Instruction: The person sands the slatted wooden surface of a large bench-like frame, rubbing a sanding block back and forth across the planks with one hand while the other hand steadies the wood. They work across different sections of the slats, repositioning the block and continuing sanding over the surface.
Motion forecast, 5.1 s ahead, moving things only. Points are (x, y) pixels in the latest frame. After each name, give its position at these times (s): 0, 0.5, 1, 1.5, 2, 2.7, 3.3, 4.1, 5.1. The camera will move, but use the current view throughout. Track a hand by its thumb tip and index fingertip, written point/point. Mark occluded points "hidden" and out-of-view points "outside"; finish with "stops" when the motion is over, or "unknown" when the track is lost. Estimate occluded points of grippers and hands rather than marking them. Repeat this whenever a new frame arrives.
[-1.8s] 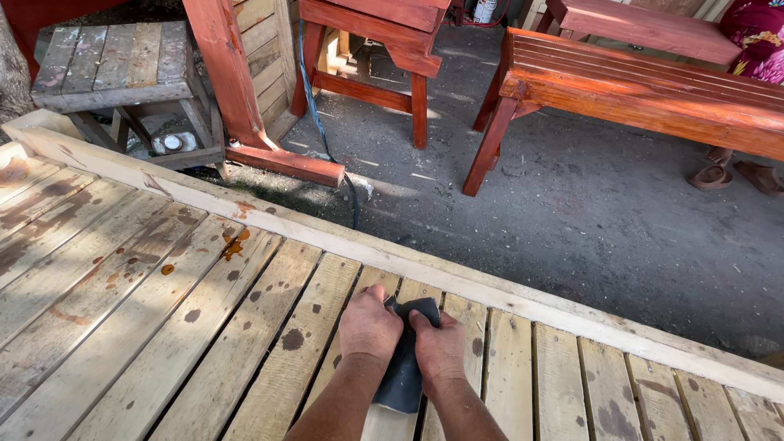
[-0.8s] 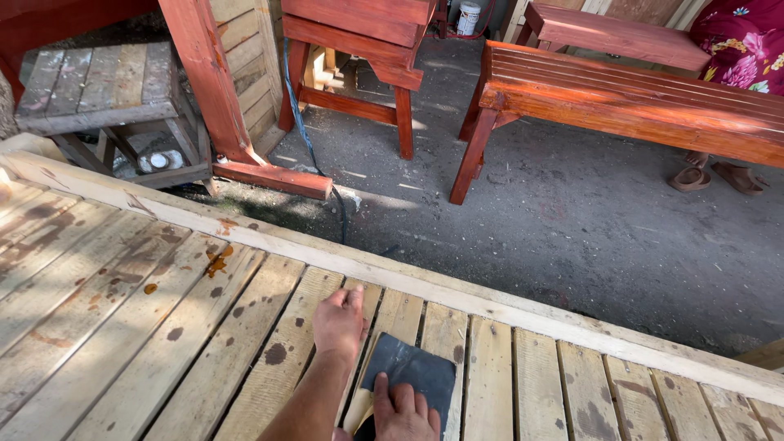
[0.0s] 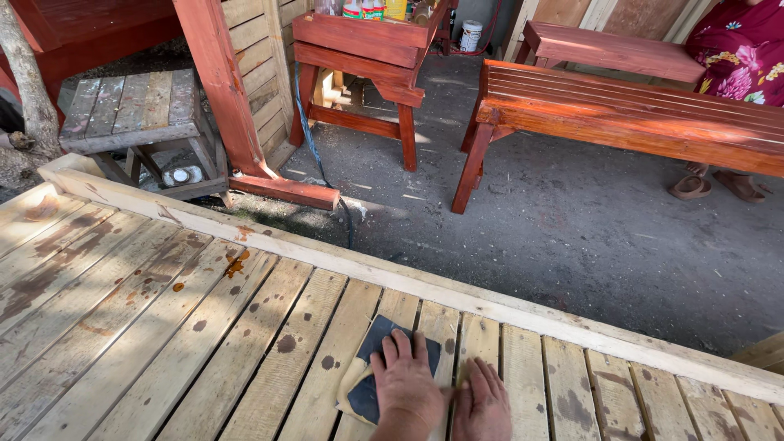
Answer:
dark gray folded sandpaper: (387, 370) (332, 360) (335, 362) (320, 356) (316, 355) (349, 328) (345, 325) (362, 342) (327, 333)
left hand: (447, 387)/(408, 335) (403, 374)/(366, 328) (373, 378)/(360, 324) (375, 375)/(383, 320) (356, 362)/(351, 314) (391, 322)/(382, 295) (380, 327)/(376, 304) (407, 338)/(399, 315) (366, 316)/(370, 306)
right hand: (468, 381)/(471, 362) (454, 378)/(466, 352) (451, 368)/(461, 340) (452, 382)/(467, 356) (448, 382)/(464, 357) (424, 357)/(461, 336) stops

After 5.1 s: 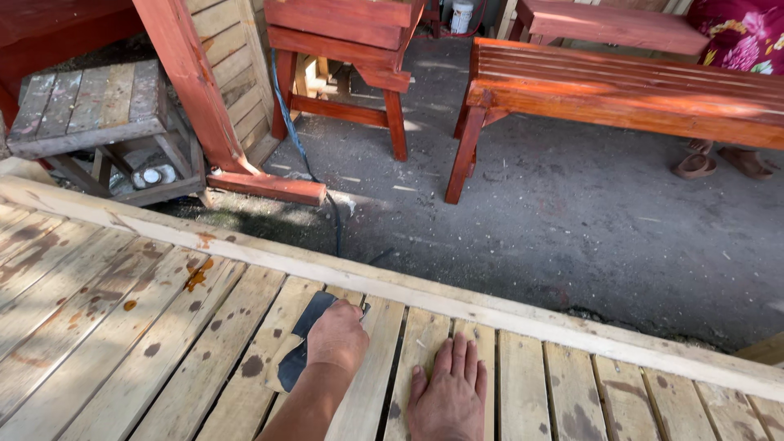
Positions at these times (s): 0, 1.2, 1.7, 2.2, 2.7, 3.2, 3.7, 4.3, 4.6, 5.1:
dark gray folded sandpaper: (312, 341) (306, 348) (304, 351) (298, 362) (316, 331) (320, 320) (323, 320) (333, 322) (301, 400) (324, 329)
left hand: (354, 320)/(359, 308) (345, 328)/(350, 318) (341, 332)/(343, 320) (341, 344)/(344, 334) (352, 310)/(357, 300) (352, 299)/(354, 292) (361, 295)/(363, 290) (374, 297)/(372, 295) (344, 388)/(349, 380) (364, 303)/(368, 294)

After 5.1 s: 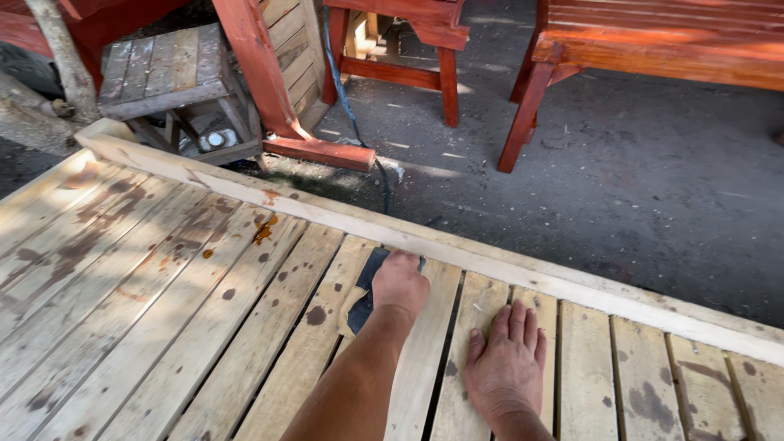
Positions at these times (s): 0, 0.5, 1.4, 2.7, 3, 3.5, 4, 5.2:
dark gray folded sandpaper: (374, 289) (374, 320) (390, 317) (427, 330) (438, 330) (438, 328) (425, 327) (422, 357)
left hand: (413, 268)/(417, 259) (420, 321)/(424, 312) (433, 324)/(426, 288) (471, 343)/(471, 311) (483, 341)/(481, 305) (484, 342)/(482, 307) (477, 339)/(471, 305) (464, 376)/(468, 339)
right hand: (477, 330)/(510, 306) (473, 332)/(508, 308) (471, 330)/(506, 306) (517, 342)/(520, 310) (516, 354)/(516, 322) (517, 353)/(510, 323) (513, 360)/(507, 323) (506, 370)/(498, 332)

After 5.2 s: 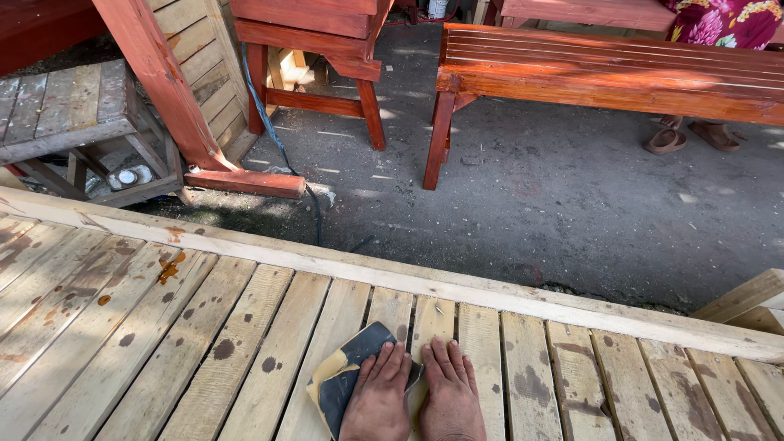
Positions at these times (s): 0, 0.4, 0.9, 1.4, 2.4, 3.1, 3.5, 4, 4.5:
dark gray folded sandpaper: (358, 377) (364, 335) (375, 329) (379, 328) (359, 348) (373, 334) (371, 372) (361, 409) (365, 351)
left hand: (399, 390)/(402, 353) (408, 341)/(405, 313) (420, 334)/(414, 303) (423, 332)/(417, 299) (403, 368)/(405, 326) (416, 347)/(407, 310) (417, 390)/(408, 346) (410, 422)/(406, 377) (408, 371)/(406, 332)
right hand: (439, 378)/(430, 342) (434, 376)/(438, 338) (440, 375)/(443, 339) (440, 374)/(439, 336) (494, 362)/(481, 332) (491, 362)/(482, 329) (486, 363)/(479, 331) stops

